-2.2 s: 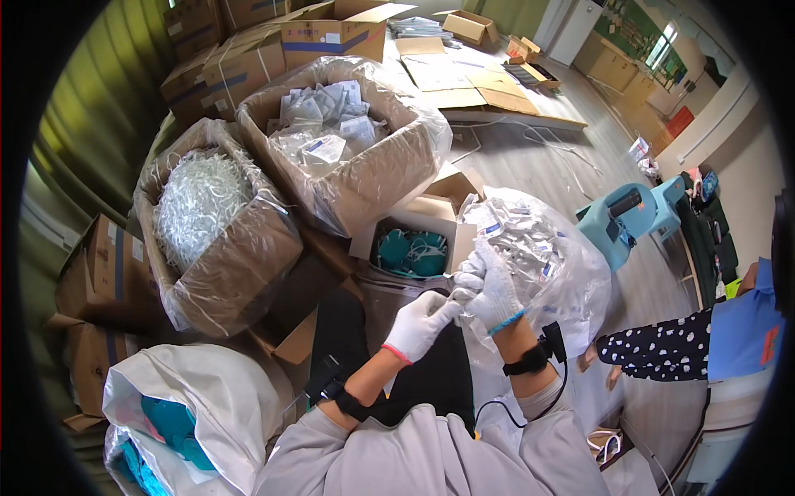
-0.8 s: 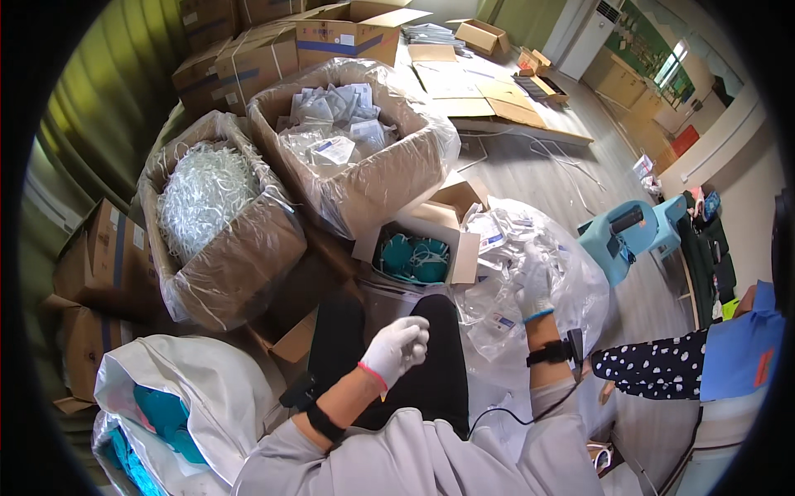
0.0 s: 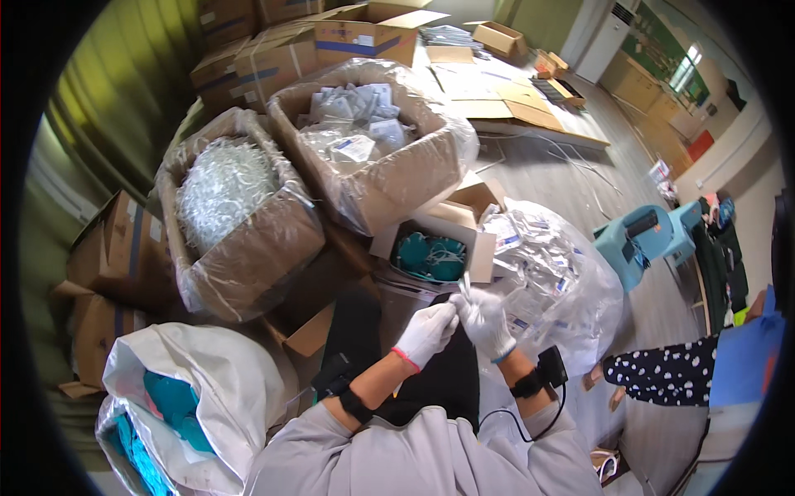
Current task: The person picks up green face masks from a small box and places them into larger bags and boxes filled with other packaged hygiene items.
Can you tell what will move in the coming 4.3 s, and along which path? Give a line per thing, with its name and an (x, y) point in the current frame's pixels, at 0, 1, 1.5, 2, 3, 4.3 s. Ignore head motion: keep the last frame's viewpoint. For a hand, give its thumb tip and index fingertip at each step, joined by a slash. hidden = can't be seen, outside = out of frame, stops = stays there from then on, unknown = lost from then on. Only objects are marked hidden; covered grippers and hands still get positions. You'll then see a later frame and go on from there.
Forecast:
bunch of white ear straps: (465, 293) (494, 307) (395, 302) (310, 276) hidden hidden
stack of teal face masks: (439, 258) (439, 258) (439, 258) (439, 258) (439, 258) (451, 235)
left hand: (452, 304)/(451, 327) (296, 273)/(295, 282) (401, 315)/(390, 297) (317, 282)/(321, 289) (373, 291)/(363, 285) (382, 275)/(378, 264)
right hand: (460, 294)/(458, 301) (507, 281)/(506, 291) (411, 284)/(389, 288) (457, 321)/(443, 314) (452, 269)/(449, 272) (464, 241)/(461, 234)

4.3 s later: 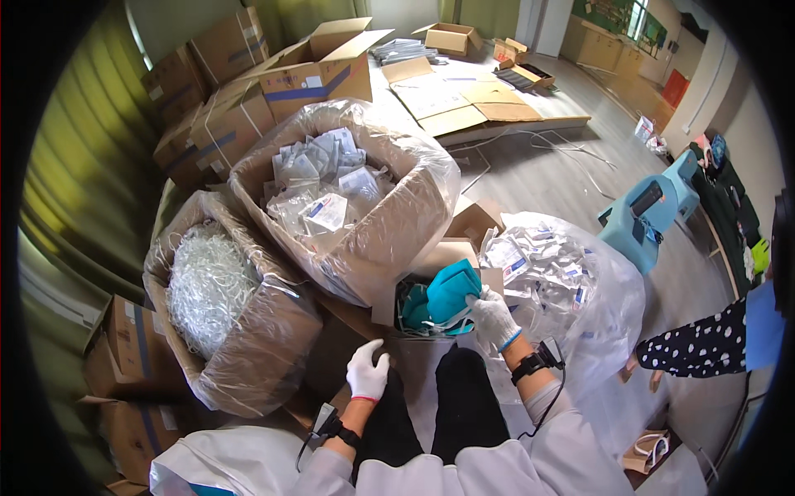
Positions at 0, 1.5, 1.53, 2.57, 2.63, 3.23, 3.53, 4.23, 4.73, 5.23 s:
stack of teal face masks: (452, 291) (454, 379) (451, 378) (394, 389) (390, 393) (460, 356) (444, 330) (411, 356) (410, 415) (433, 377)
bunch of white ear straps: hidden hidden hidden hidden hidden hidden hidden (456, 414) (558, 318) (462, 377)
left hand: (388, 355)/(381, 344) (456, 384)/(445, 376) (448, 382)/(436, 375) (366, 359)/(373, 355) (353, 357)/(361, 354) (195, 325)/(185, 332) (341, 365)/(326, 333) (415, 362)/(412, 350) (416, 419)/(423, 418) (434, 396)/(448, 420)
right hand: (467, 297)/(462, 290) (490, 341)/(476, 342) (490, 339)/(476, 340) (413, 394)/(397, 389) (413, 398)/(402, 394) (490, 362)/(471, 361) (473, 348)/(460, 351) (461, 366)/(453, 391) (560, 282)/(555, 292) (454, 372)/(440, 367)

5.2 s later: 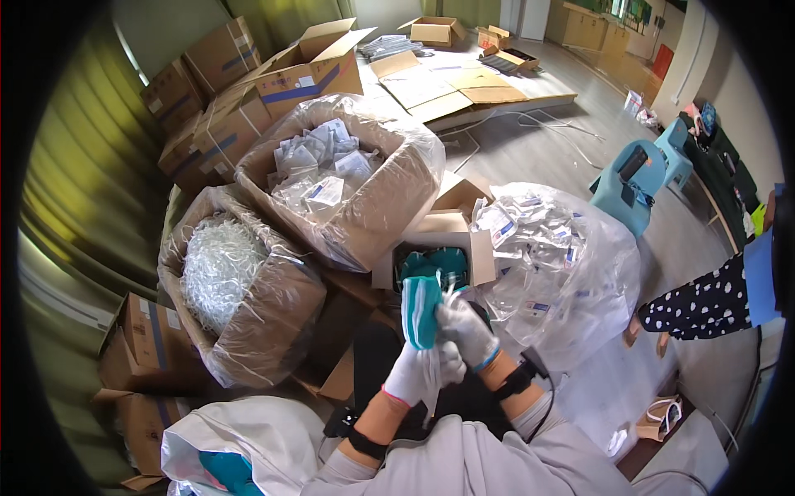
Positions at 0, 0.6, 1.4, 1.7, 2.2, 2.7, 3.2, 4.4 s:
stack of teal face masks: (421, 311) (400, 276) (440, 259) (444, 267) (488, 317) (387, 311) (225, 469) hidden
bunch of white ear straps: (447, 310) (441, 308) (482, 295) (473, 293) (507, 258) (532, 287) (509, 290) (494, 287)
left hand: (422, 327)/(438, 351) (405, 280)/(410, 283) (447, 269)/(442, 258) (449, 273)/(442, 261) (478, 320)/(480, 312) (386, 328)/(383, 325) (232, 458)/(229, 449) (465, 317)/(467, 335)
right hand: (439, 304)/(427, 303) (464, 268)/(435, 273) (483, 274)/(474, 269) (463, 288)/(458, 298) (529, 236)/(527, 249) (538, 254)/(533, 261) (517, 256)/(521, 266) (520, 256)/(507, 256)

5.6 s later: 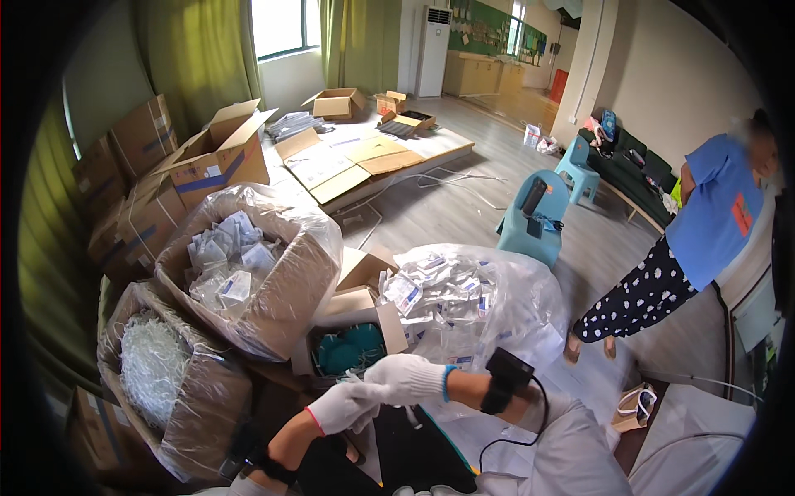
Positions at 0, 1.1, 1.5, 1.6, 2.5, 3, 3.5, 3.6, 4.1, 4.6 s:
bunch of white ear straps: (365, 386) (384, 436) (385, 448) (385, 461) (381, 437) (394, 447) (420, 438) (462, 390) (414, 388) (397, 402)
left hand: (376, 401)/(375, 415) (380, 451)/(394, 467) (368, 484)/outside (363, 493)/outside (355, 440)/(364, 445) (394, 451)/(404, 452) (348, 481)/(336, 494) (316, 472)/(307, 483) (360, 421)/(379, 426) (378, 427)/(403, 435)
right hand: (354, 392)/(381, 395) (373, 445)/(386, 460) (381, 482)/(405, 487) (383, 487)/(403, 491) (380, 412)/(397, 436) (381, 437)/(398, 442) (434, 420)/(445, 421) (459, 376)/(470, 383) (427, 350)/(447, 357) (396, 354)/(418, 366)

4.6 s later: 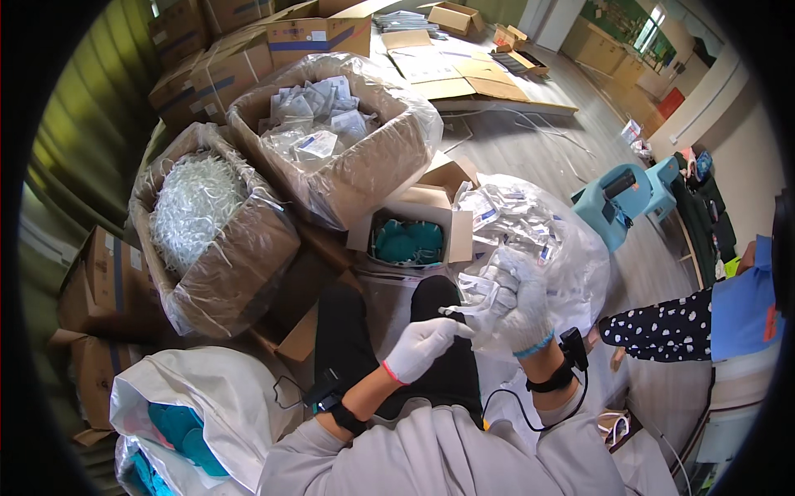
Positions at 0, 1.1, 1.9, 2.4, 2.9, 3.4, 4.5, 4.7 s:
bunch of white ear straps: (482, 301) (442, 373) (417, 303) (397, 297) (344, 298) (149, 174) hidden hidden
left hand: (450, 321)/(465, 339) (429, 391)/(435, 394) (313, 271)/(308, 266) (388, 299)/(391, 295) (345, 295)/(352, 294) (152, 185)/(157, 195) (192, 169)/(169, 135) (194, 168)/(181, 166)
right hand: (504, 251)/(520, 271) (440, 393)/(453, 380) (440, 267)/(436, 283) (403, 295)/(405, 289) (369, 323)/(360, 304) (446, 320)/(437, 321) (600, 228)/(566, 211) (609, 227)/(594, 232)

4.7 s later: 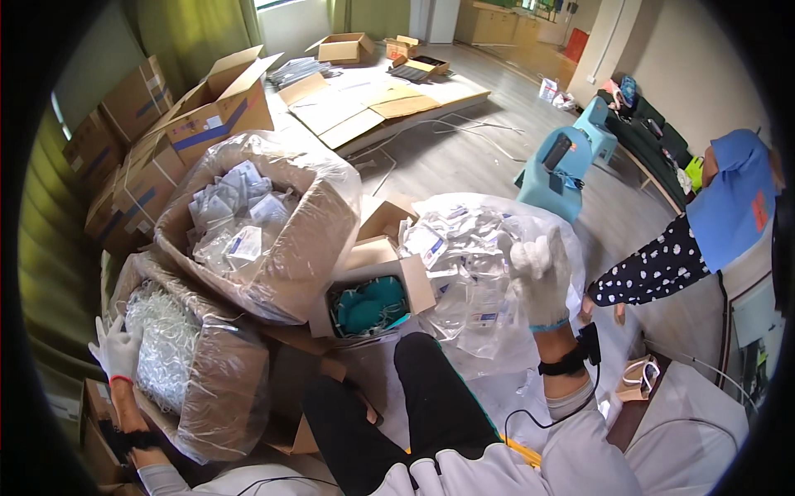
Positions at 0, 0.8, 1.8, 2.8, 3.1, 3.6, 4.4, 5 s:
teal face mask: hidden (358, 313) (354, 310) (338, 334) (337, 343) (318, 345) (350, 331) (319, 327)
teal face mask: hidden (363, 314) (365, 312) (409, 282) (404, 328) (377, 302) (367, 331) (332, 308)
left hand: (138, 330)/(127, 329) (333, 384)/(323, 366) (324, 325)/(313, 317) (314, 328)/(288, 305) (324, 329)/(316, 323) (303, 326)/(292, 325) (321, 320)/(331, 325) (326, 331)/(328, 320)
right hand: (560, 238)/(544, 252) (376, 316)/(374, 297) (379, 305)/(372, 296) (441, 277)/(438, 273) (422, 293)/(416, 287) (408, 278)/(407, 273) (376, 335)/(370, 319) (374, 345)/(381, 360)

